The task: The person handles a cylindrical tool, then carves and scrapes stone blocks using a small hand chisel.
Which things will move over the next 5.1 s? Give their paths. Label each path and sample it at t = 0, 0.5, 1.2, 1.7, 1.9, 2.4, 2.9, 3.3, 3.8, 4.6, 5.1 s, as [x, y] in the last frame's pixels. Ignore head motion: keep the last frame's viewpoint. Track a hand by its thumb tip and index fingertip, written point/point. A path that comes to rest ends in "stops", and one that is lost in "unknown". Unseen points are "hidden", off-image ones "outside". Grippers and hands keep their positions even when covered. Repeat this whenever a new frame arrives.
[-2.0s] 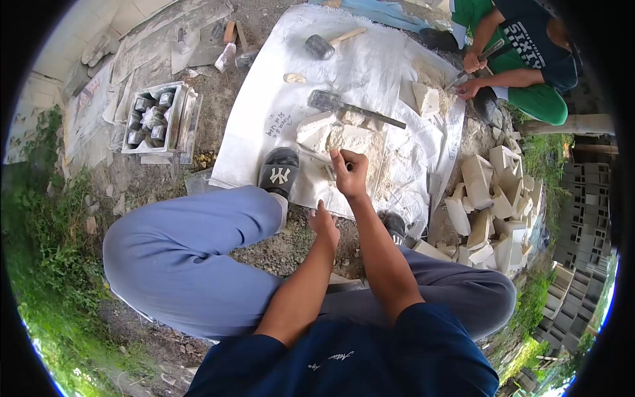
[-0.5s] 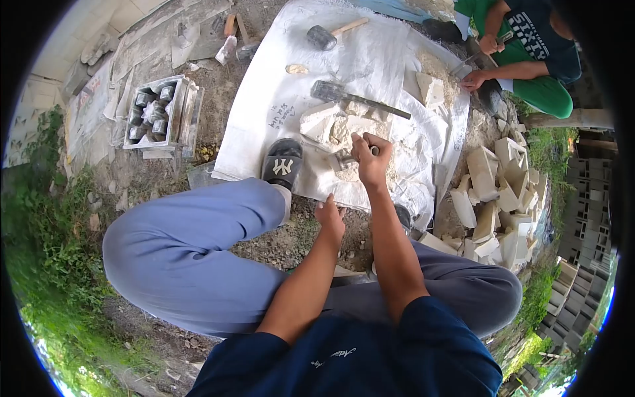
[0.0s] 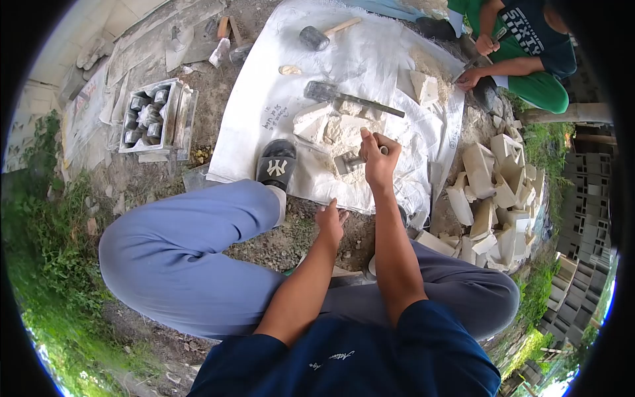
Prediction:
small steel hammer with pipe handle: [357, 161] [367, 159] [366, 158] [361, 147] [356, 146] [362, 153] [366, 150] [361, 153] [354, 152] [361, 156] [379, 157]
left hand: [335, 198]/[331, 199] [339, 195]/[334, 199] [340, 196]/[339, 200] [338, 196]/[337, 198] [338, 194]/[337, 197] [337, 195]/[336, 198] [335, 192]/[334, 194] [336, 193]/[336, 194] [336, 192]/[335, 196] [335, 184]/[324, 179] [393, 153]/[380, 159]
right hand: [360, 130]/[369, 156] [376, 132]/[379, 154] [372, 138]/[374, 161] [367, 125]/[365, 148] [363, 122]/[362, 145] [375, 124]/[371, 148] [378, 125]/[378, 148] [356, 136]/[361, 155] [357, 136]/[359, 155] [361, 163]/[356, 150] [456, 134]/[449, 118]

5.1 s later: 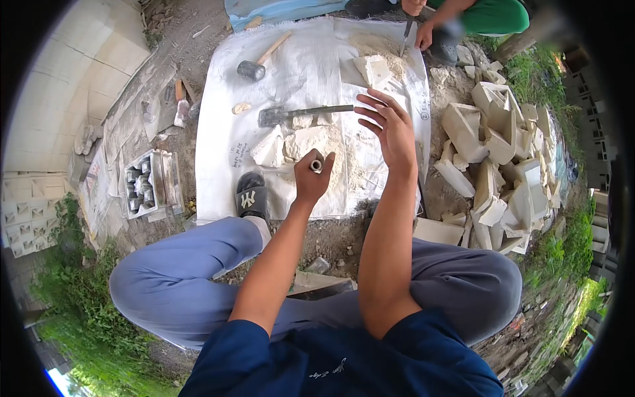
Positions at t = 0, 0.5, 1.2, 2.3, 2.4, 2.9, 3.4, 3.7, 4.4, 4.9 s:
small steel hammer with pipe handle: [316, 165] [305, 164] [315, 143] [330, 181] [335, 176] [327, 167] [326, 168] [329, 170] [332, 165] [327, 164]
left hand: [328, 155]/[320, 166] [293, 141]/[296, 162] [312, 119]/[312, 146] [339, 164]/[330, 183] [345, 161]/[335, 180] [338, 150]/[334, 172] [333, 148]/[329, 172] [341, 157]/[333, 177] [329, 143]/[330, 167] [325, 143]/[327, 165]
right hand: [380, 108]/[369, 94] [378, 117]/[368, 105] [377, 116]/[368, 105] [392, 116]/[383, 101] [393, 114]/[384, 100] [390, 114]/[379, 101] [397, 119]/[387, 104] [397, 114]/[387, 100] [400, 120]/[390, 106] [398, 121]/[389, 107]

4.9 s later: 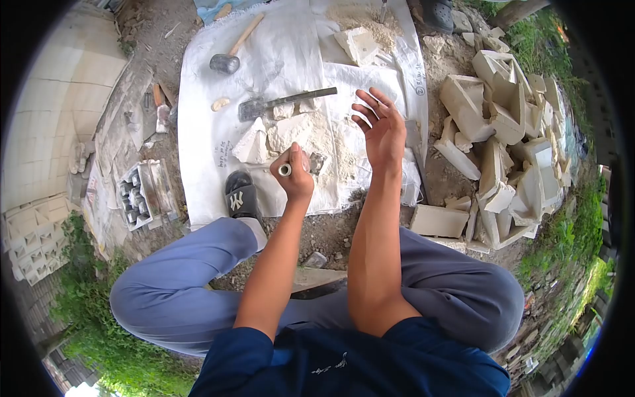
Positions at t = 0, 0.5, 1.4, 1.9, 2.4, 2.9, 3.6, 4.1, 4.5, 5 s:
small steel hammer with pipe handle: [303, 166] [316, 168] [298, 173] [305, 170] [297, 169] [286, 163] [281, 172] [285, 175] [287, 177] [296, 180]
left hand: [298, 143]/[304, 166] [316, 140]/[317, 162] [299, 147]/[298, 168] [309, 147]/[307, 171] [300, 149]/[298, 173] [278, 136]/[280, 162] [273, 149]/[277, 177] [282, 148]/[286, 173] [285, 153]/[288, 176] [298, 159]/[296, 180]
right hand: [383, 107]/[372, 90] [384, 106]/[371, 90] [376, 105]/[364, 88] [373, 105]/[361, 88] [374, 104]/[362, 88] [371, 104]/[359, 87] stops

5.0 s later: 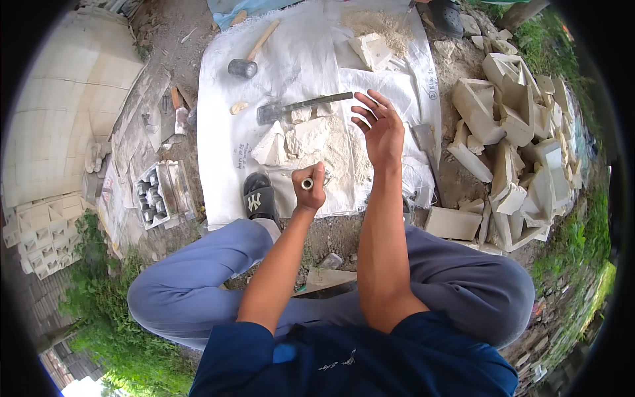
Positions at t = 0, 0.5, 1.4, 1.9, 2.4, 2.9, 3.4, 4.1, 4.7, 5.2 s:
small steel hammer with pipe handle: [315, 180] [311, 166] [307, 173] [304, 167] [307, 166] [294, 173] [277, 172] [295, 157] [307, 168] [311, 165]
left hand: [317, 159]/[314, 180] [312, 147]/[311, 172] [301, 153]/[309, 172] [300, 146]/[311, 159] [302, 142]/[316, 152] [273, 150]/[292, 155] [253, 148]/[276, 156] [296, 138]/[306, 150] [303, 144]/[316, 156] [306, 143]/[315, 166]

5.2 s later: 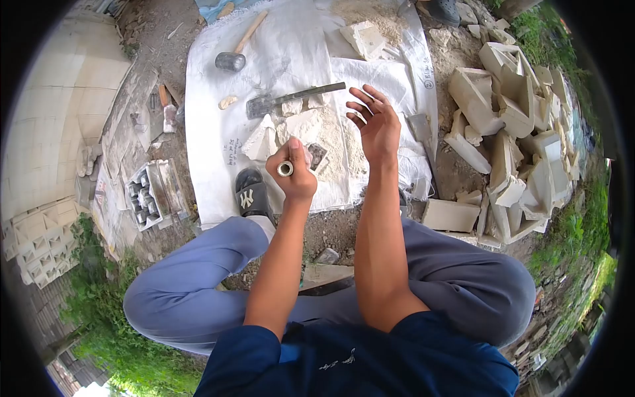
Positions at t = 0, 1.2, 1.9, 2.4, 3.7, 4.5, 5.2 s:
small steel hammer with pipe handle: [303, 162] [315, 162] [330, 175] [335, 180] [329, 174] [325, 172] [324, 147]
left hand: [297, 139]/[307, 162] [316, 144]/[314, 169] [342, 165]/[331, 182] [347, 165]/[335, 181] [329, 155]/[328, 177] [320, 154]/[325, 178] [315, 120]/[323, 148]
right hand: [378, 103]/[364, 87] [384, 104]/[372, 87] [398, 104]/[386, 87] [405, 105]/[393, 88] [401, 106]/[389, 88] [410, 107]/[395, 91] [406, 108]/[395, 91]

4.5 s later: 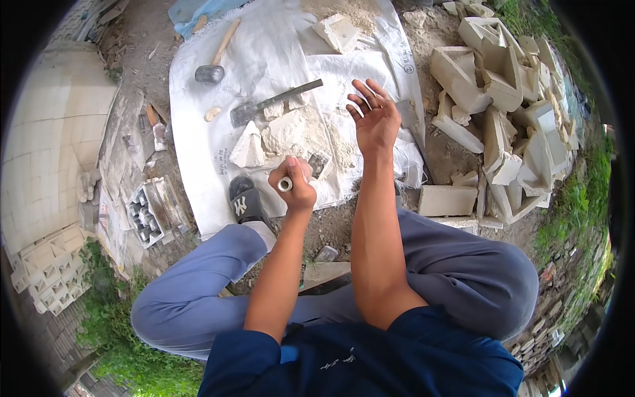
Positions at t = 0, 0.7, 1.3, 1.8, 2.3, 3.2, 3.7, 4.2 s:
small steel hammer with pipe handle: [304, 173] [301, 148] [304, 161] [304, 161] [305, 151] [315, 149] [309, 154] [300, 167]
left hand: [296, 156]/[306, 178] [288, 122]/[301, 149] [282, 142]/[303, 164] [283, 141]/[304, 161] [290, 130]/[303, 150] [305, 126]/[313, 147] [303, 135]/[307, 156] [305, 154]/[303, 168]
right hand: [384, 95]/[367, 81] [380, 96]/[368, 81] [385, 98]/[370, 85] [383, 99]/[370, 84] [388, 98]/[372, 85] [383, 100]/[371, 86] [381, 99]/[369, 84] [368, 92]/[355, 78]

